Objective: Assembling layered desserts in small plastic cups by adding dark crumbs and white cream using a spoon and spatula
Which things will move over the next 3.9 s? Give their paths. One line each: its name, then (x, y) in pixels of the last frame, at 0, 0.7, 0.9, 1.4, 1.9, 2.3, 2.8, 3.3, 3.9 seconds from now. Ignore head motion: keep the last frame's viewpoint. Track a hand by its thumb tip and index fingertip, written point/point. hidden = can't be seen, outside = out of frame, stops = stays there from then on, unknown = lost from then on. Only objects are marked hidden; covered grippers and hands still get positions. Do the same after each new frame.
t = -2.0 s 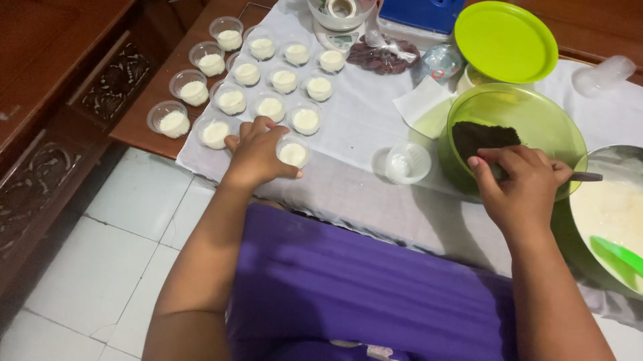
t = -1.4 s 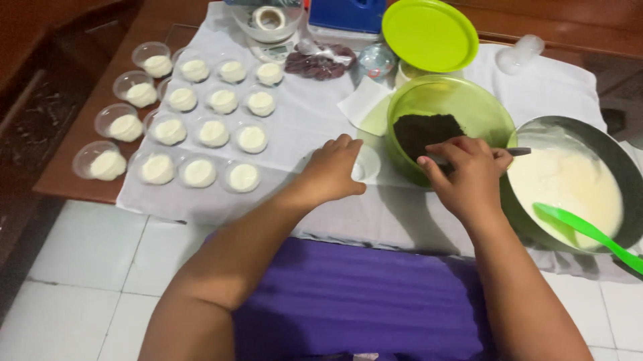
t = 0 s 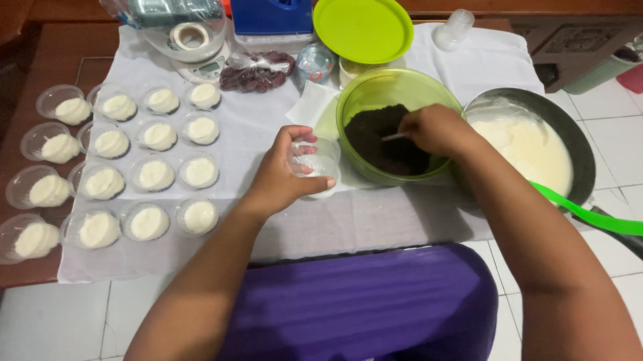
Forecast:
metal spoon: (397, 136) (414, 138) (429, 126) (431, 119) (428, 156) (421, 157) (417, 160) (418, 158) (465, 129)
small clear plastic cup: (313, 162) (316, 165) (333, 150) (386, 130) (389, 158) (383, 152) (374, 153) (371, 154) (341, 136)
left hand: (331, 184)/(309, 132) (337, 186)/(321, 137) (353, 177)/(332, 124) (395, 162)/(390, 103) (396, 188)/(389, 133) (395, 178)/(377, 126) (388, 178)/(366, 130) (386, 175)/(360, 131) (328, 155)/(330, 95)
right hand: (408, 135)/(406, 132) (437, 143)/(437, 137) (456, 132)/(455, 126) (445, 108)/(456, 111) (443, 145)/(458, 144) (444, 150)/(452, 145) (435, 157)/(442, 155) (435, 153)/(443, 153) (480, 127)/(497, 130)

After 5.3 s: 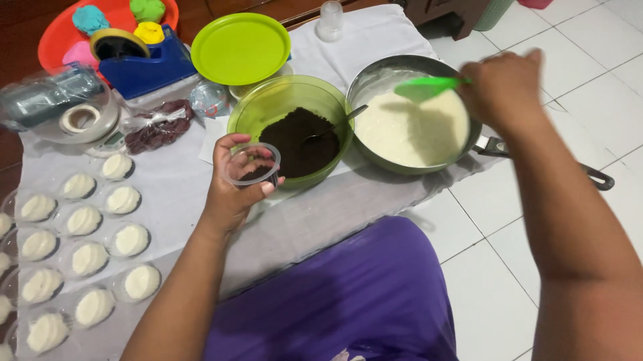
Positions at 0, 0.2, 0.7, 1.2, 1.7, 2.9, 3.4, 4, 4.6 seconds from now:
green plastic spatula: (452, 83) (405, 88) (404, 105) (412, 124) (467, 99) (447, 73) (450, 74) (448, 77) (459, 74)
small clear plastic cup: (252, 167) (257, 160) (269, 156) (280, 159) (323, 121) (370, 98) (372, 101) (368, 104) (375, 108)
left hand: (268, 190)/(245, 139) (268, 184)/(246, 132) (290, 182)/(255, 124) (301, 187)/(271, 131) (339, 148)/(310, 101) (394, 116)/(363, 78) (392, 126)/(357, 75) (391, 122)/(359, 80) (395, 131)/(366, 82)
right hand: (460, 85)/(466, 82) (414, 89)/(413, 82) (414, 108)/(414, 103) (422, 117)/(419, 124) (483, 98)/(478, 102) (462, 58)/(472, 66) (467, 63)/(476, 66) (464, 70)/(472, 72) (473, 75)/(479, 76)

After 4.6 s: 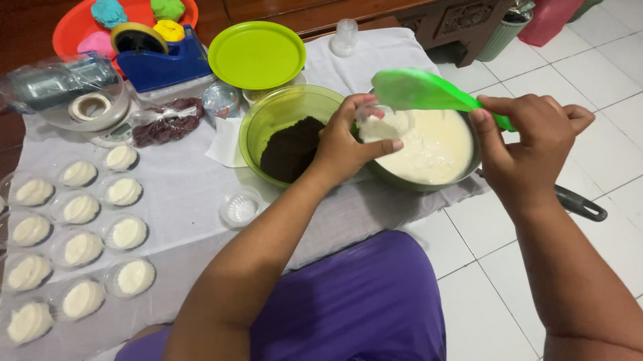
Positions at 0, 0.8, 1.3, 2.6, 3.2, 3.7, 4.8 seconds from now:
metal spoon: (346, 128) (346, 128) (346, 128) (346, 128) (346, 128) (326, 135) (321, 132)
green plastic spatula: (462, 100) (477, 146) (397, 161) stops
small clear plastic cup: (382, 124) (316, 119) (164, 152) (148, 165) stops
small clear plastic cup: (241, 207) (241, 207) (241, 207) (241, 193) (237, 184) (213, 156) (211, 163)
left hand: (397, 147)/(373, 99) (321, 128)/(316, 89) (189, 160)/(150, 133) (240, 217)/(238, 179) (244, 211)/(236, 164) (241, 183)/(216, 130) (248, 177)/(206, 138)
right hand: (474, 102)/(479, 103) (499, 143)/(499, 152) (350, 158)/(356, 141) (293, 156)/(298, 145) (295, 154)/(300, 144) (341, 123)/(340, 125) (344, 131)/(346, 126)

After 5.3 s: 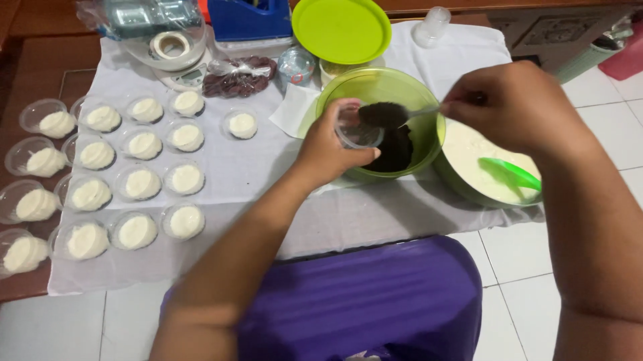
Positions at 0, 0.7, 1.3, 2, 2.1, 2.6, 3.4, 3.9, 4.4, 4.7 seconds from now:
metal spoon: (420, 111) (406, 143) (403, 145) (405, 142) (407, 138) (406, 139) (453, 106) (409, 144) (398, 145) (401, 145)
small clear plastic cup: (359, 127) (373, 150) (369, 145) (369, 139) (373, 137) (369, 138) (331, 122) (365, 139) stops
left hand: (373, 155)/(359, 103) (380, 179)/(371, 127) (387, 168)/(362, 121) (385, 166)/(355, 110) (373, 166)/(351, 97) (371, 164)/(347, 100) (314, 126)/(337, 94) (382, 160)/(345, 122) (375, 166)/(349, 109) (378, 162)/(353, 110)
right hand: (451, 110)/(454, 105) (431, 130)/(436, 131) (433, 139)/(437, 134) (435, 139)/(438, 133) (439, 137)/(441, 129) (433, 139)/(440, 135) (487, 111)/(499, 110) (439, 143)/(440, 139) (422, 143)/(432, 145) (425, 145)/(436, 145)

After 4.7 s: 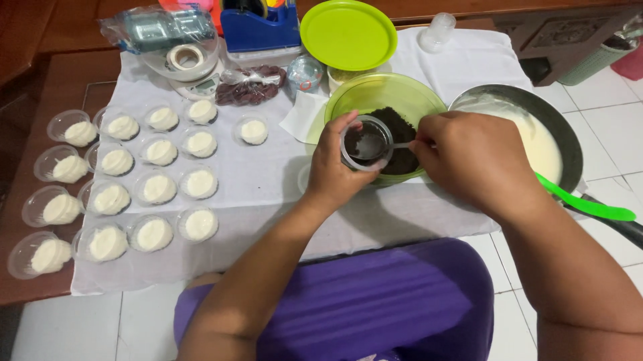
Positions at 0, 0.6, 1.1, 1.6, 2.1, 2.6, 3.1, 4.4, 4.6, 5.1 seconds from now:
metal spoon: (399, 145) (437, 114) (411, 137) (495, 168) stops
green plastic spatula: (568, 198) (568, 198) (568, 198) (554, 183) (619, 174) outside outside outside outside outside
small clear plastic cup: (366, 143) (342, 130) (350, 136) (354, 139) (365, 141) (382, 142) (384, 143) (409, 143) (437, 135) (489, 137)
left hand: (378, 164)/(352, 113) (364, 151)/(324, 109) (373, 157)/(338, 108) (376, 168)/(341, 114) (381, 165)/(356, 114) (398, 169)/(374, 113) (401, 171)/(376, 114) (427, 172)/(397, 115) (451, 166)/(427, 114) (502, 165)/(484, 115)
right hand: (423, 146)/(434, 145) (462, 116)/(475, 116) (426, 141)/(421, 137) (528, 162)/(546, 151) (580, 183)/(573, 177) (499, 138)/(506, 127) (527, 162)/(529, 162) (551, 163)/(548, 166) (575, 162)/(572, 169) (631, 135)/(637, 145)

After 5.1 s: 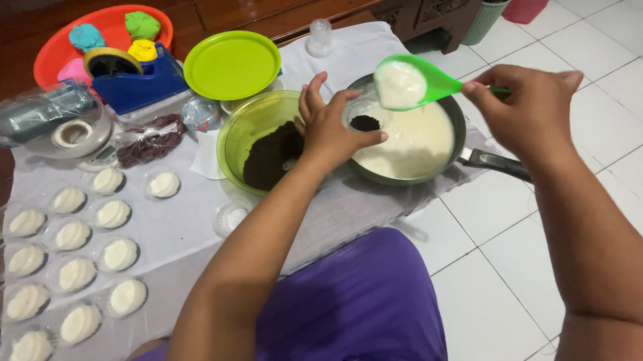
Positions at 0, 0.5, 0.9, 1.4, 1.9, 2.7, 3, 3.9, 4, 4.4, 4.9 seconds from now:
green plastic spatula: (454, 87) (431, 95) (425, 104) (427, 111) (429, 112) (447, 109) (450, 108) (481, 100) (479, 108) (433, 154) (421, 160)
small clear plastic cup: (367, 117) (360, 119) (358, 123) (358, 122) (358, 125) (364, 129) (368, 129) (374, 128) (366, 125) (307, 117) (167, 174)
left hand: (385, 139)/(357, 99) (381, 138)/(350, 106) (379, 136)/(347, 115) (374, 147)/(350, 97) (375, 146)/(354, 111) (380, 152)/(356, 106) (383, 151)/(360, 106) (389, 152)/(368, 104) (381, 143)/(362, 101) (318, 134)/(301, 90) (192, 186)/(145, 158)
right hand: (467, 82)/(477, 89) (436, 84)/(454, 92) (427, 96)/(446, 105) (430, 105)/(446, 114) (438, 104)/(450, 114) (449, 112)/(463, 114) (453, 116)/(462, 118) (491, 109)/(495, 117) (493, 117)/(493, 117) (443, 163)/(444, 153) (275, 151)/(284, 149)

